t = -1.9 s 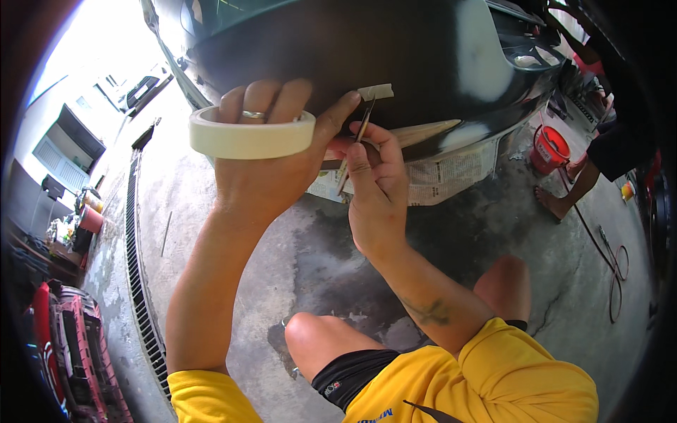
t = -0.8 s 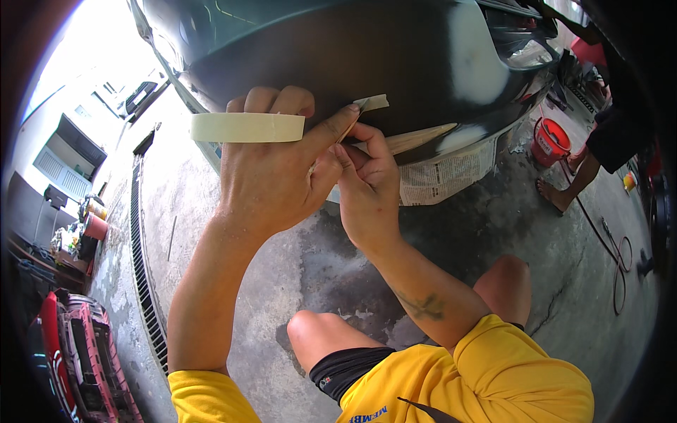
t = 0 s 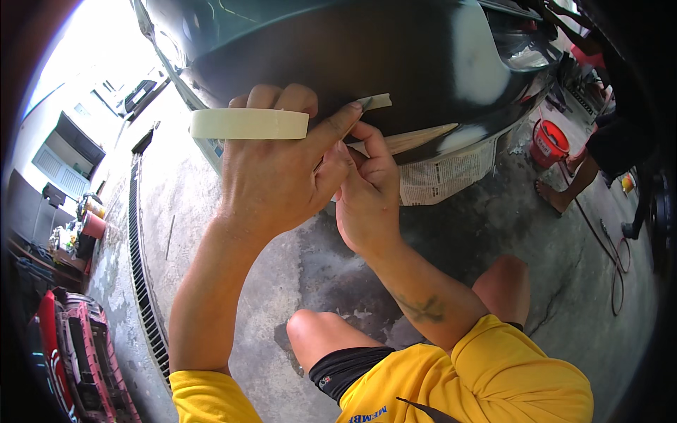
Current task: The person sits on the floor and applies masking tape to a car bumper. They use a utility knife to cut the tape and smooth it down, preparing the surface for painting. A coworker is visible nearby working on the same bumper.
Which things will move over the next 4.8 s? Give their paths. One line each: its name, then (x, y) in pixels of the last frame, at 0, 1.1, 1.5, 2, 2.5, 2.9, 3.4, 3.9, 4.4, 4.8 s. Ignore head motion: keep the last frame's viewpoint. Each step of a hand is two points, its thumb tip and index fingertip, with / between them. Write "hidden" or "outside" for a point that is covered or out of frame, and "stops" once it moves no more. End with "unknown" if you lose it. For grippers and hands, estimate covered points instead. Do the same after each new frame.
cream masking tape roll: (250, 124) (254, 141) (262, 149) (270, 157) (277, 163) (286, 166) (294, 167) (304, 168) (309, 167) (287, 183)
slim utility knife: (357, 117) (351, 135) (355, 141) (362, 141) (368, 145) (373, 141) (378, 136) (386, 133) (393, 132) (412, 136)
left hand: (326, 149)/(350, 112) (330, 156)/(346, 122) (342, 162)/(353, 128) (347, 162)/(358, 129) (357, 167)/(360, 132) (365, 169)/(365, 133) (372, 173)/(368, 135) (374, 176)/(373, 135) (377, 176)/(377, 132) (370, 176)/(367, 138)
right hand: (336, 143)/(332, 124) (341, 151)/(336, 129) (349, 155)/(344, 132) (359, 159)/(354, 131) (366, 161)/(359, 133) (374, 160)/(369, 135) (384, 157)/(377, 134) (395, 156)/(388, 130) (407, 152)/(400, 127) (430, 161)/(420, 132)

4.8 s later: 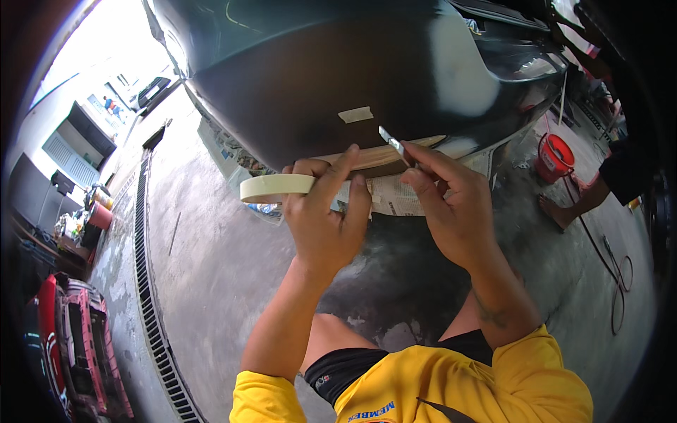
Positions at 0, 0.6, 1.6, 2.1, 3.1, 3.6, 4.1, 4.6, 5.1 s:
cream masking tape roll: (277, 188) (316, 191) (299, 188) (298, 186) (295, 187) (269, 187) (275, 180) (275, 183) (269, 176)
slim utility knife: (398, 147) (412, 73) (387, 100) (384, 97) (392, 104) (457, 211) (446, 270) (447, 265) (443, 266)
left hand: (357, 185)/(354, 149) (380, 161)/(367, 122) (368, 157)/(360, 115) (367, 156)/(360, 118) (364, 157)/(358, 118) (343, 135)/(333, 129) (343, 126)/(331, 122) (335, 129)/(327, 125) (332, 128)/(323, 129)
right hand: (414, 172)/(407, 144) (449, 76)/(428, 61) (426, 100)/(403, 90) (429, 95)/(400, 86) (433, 117)/(413, 98) (469, 223)/(466, 214) (450, 274)/(449, 267) (450, 269)/(449, 263) (447, 268)/(445, 261)

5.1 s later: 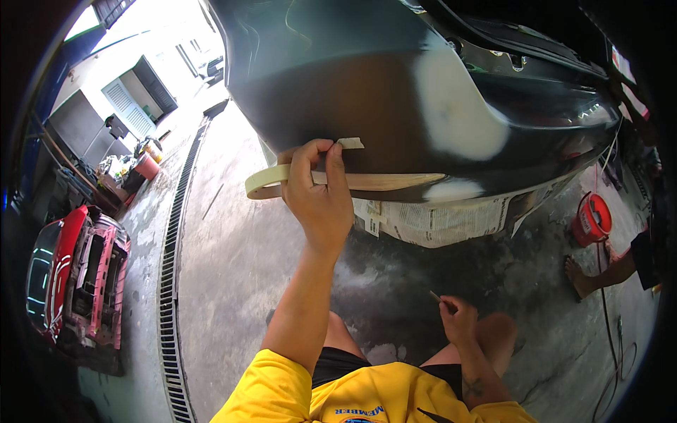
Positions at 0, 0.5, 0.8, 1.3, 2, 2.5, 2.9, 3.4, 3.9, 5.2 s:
cream masking tape roll: (275, 181) (290, 190) (282, 185) (252, 217) (246, 178) (354, 289) hidden hidden hidden outside
slim utility knife: (439, 300) (437, 295) (437, 293) (450, 285) (443, 286) (445, 300) (462, 320) (483, 348) outside hidden
left hand: (338, 149)/(329, 149) (337, 154)/(333, 155) (336, 149)/(331, 149) (270, 190)/(253, 174) (341, 144)/(280, 119) (373, 296)/(374, 292) (411, 330)/(407, 333) (322, 397)/(316, 376) (180, 398)/(169, 391) outside
right hand: (442, 304)/(443, 297) (441, 301)/(443, 294) (443, 300)/(444, 293) (452, 293)/(453, 289) (446, 294)/(449, 289) (425, 307)/(431, 297) (411, 339)/(418, 330) (473, 339)/(470, 340) outside unknown

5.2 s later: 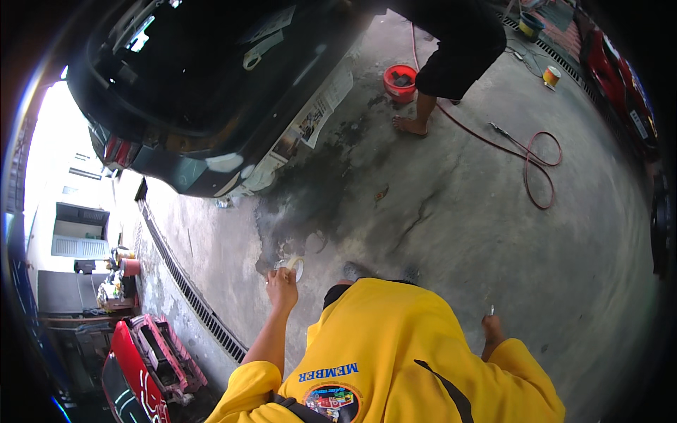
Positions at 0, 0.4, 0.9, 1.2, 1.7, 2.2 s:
cream masking tape roll: (290, 270) (382, 238) (457, 171) (512, 192) (532, 194) (565, 156)
slim utility knife: (492, 312) (461, 241) (498, 216) (515, 203) (539, 184) (570, 160)
left hand: (289, 271)/(284, 271) (371, 238)/(368, 244) (423, 167)/(417, 165) (427, 179)/(419, 177) (403, 308)/(402, 305) (440, 187)/(431, 187)
right hand: (476, 310)/(479, 313) (451, 247)/(450, 247) (468, 175)/(465, 174) (513, 191)/(513, 194) (531, 193)/(533, 197) (562, 160)/(561, 161)

